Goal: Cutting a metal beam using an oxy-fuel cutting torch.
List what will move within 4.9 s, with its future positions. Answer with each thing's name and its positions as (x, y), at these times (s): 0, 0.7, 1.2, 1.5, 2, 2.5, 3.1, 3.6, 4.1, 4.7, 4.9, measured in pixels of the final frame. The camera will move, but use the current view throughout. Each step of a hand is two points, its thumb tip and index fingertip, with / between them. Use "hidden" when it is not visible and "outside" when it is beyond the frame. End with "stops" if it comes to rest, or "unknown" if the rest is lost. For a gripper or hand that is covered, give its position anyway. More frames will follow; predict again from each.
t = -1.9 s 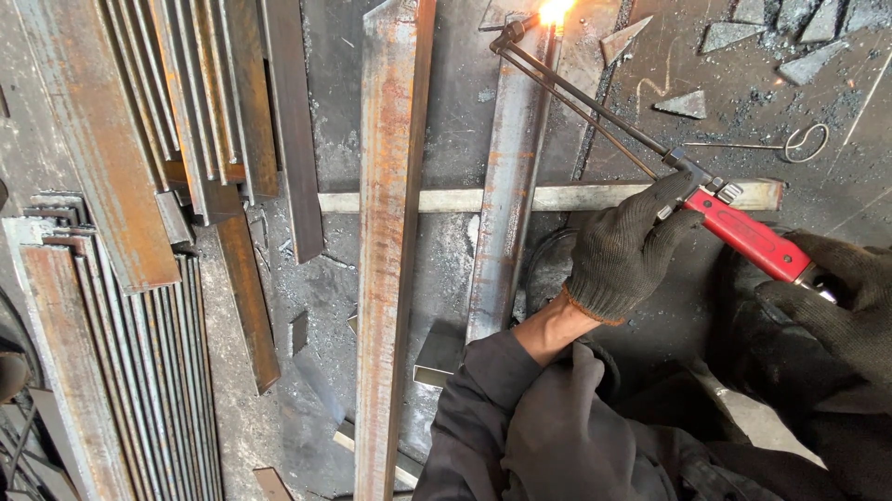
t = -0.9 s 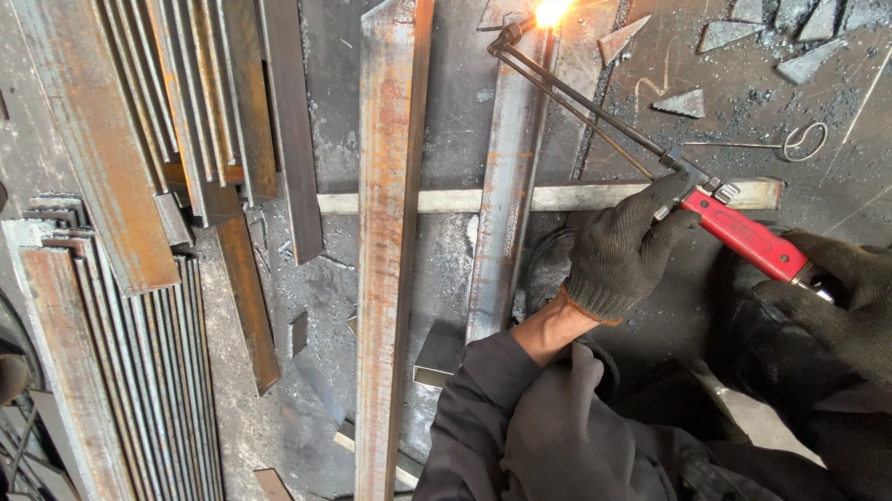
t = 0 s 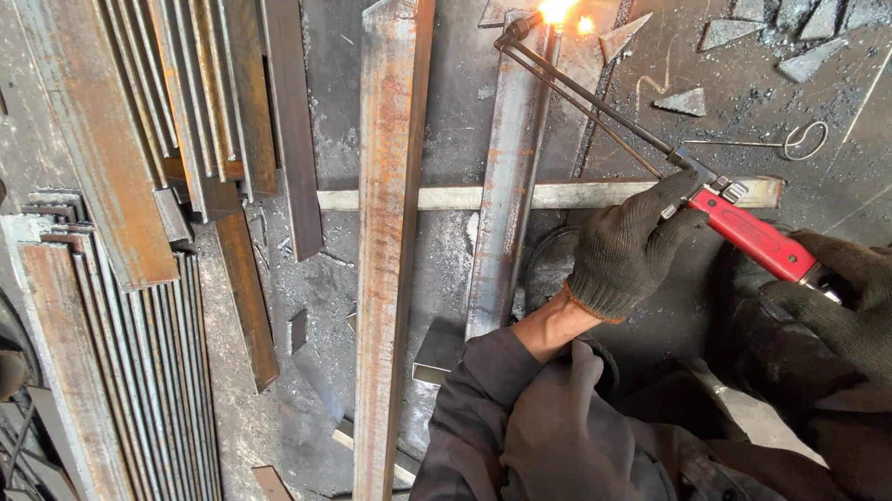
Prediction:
oxy-fuel cutting torch with red handle: (704, 198) (707, 199) (701, 199) (700, 199) (701, 202) (697, 200) (693, 201) (683, 198) (665, 201) (685, 170) (676, 181)
long rusty angle iron beam: (386, 242) (386, 242) (386, 242) (386, 242) (386, 242) (386, 242) (386, 242) (386, 242) (386, 242) (385, 263) (410, 256)
left hand: (699, 221)/(687, 182) (702, 224)/(691, 182) (698, 224)/(686, 184) (698, 224)/(685, 182) (700, 225)/(687, 185) (696, 222)/(681, 181) (692, 221)/(674, 183) (681, 218)/(665, 179) (634, 241)/(603, 182) (409, 222)/(373, 225) (433, 222)/(404, 232)
right hand: (764, 298)/(776, 250) (772, 298)/(780, 253) (758, 298)/(777, 251) (760, 299)/(782, 247) (755, 300)/(778, 247) (749, 298)/(765, 248) (748, 298)/(762, 246) (743, 294)/(759, 244) (729, 292)/(743, 237) (755, 265)/(761, 222) (744, 271)/(752, 229)

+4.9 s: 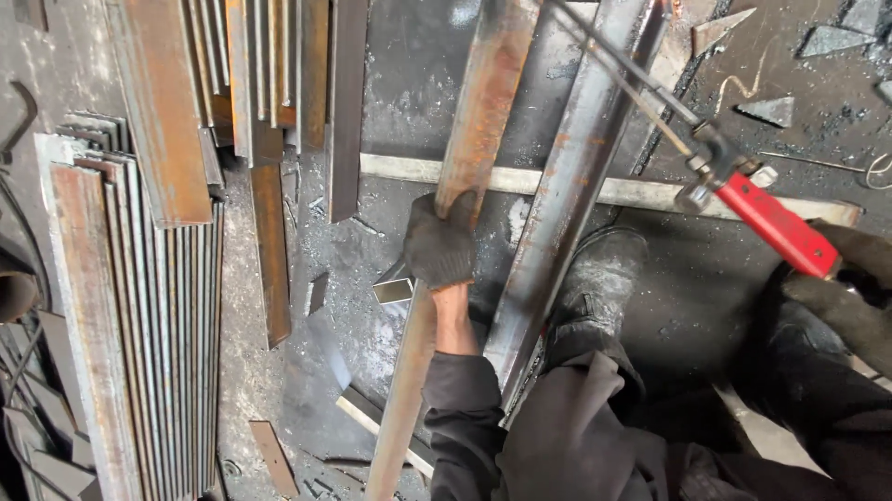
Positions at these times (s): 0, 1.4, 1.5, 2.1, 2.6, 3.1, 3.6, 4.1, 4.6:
oxy-fuel cutting torch with red handle: (730, 185) (651, 116) (657, 115) (648, 134) (754, 138) (655, 143) (650, 139) stops
long rusty angle iron beam: (449, 223) (457, 241) stops
left hand: (473, 192)/(439, 199) (487, 214)/(480, 205) (501, 208)/(493, 194) (610, 159)/(599, 129) (729, 182)/(711, 126) (632, 165)/(617, 124) (627, 160)/(613, 123) stops
right hand: (787, 287)/(802, 245) (717, 203)/(741, 159) (719, 203)/(746, 161) (717, 220)/(745, 172) (820, 249)/(829, 226) (722, 231)/(742, 188) (711, 230)/(747, 186) (701, 234)/(743, 191) (697, 235)/(740, 192)

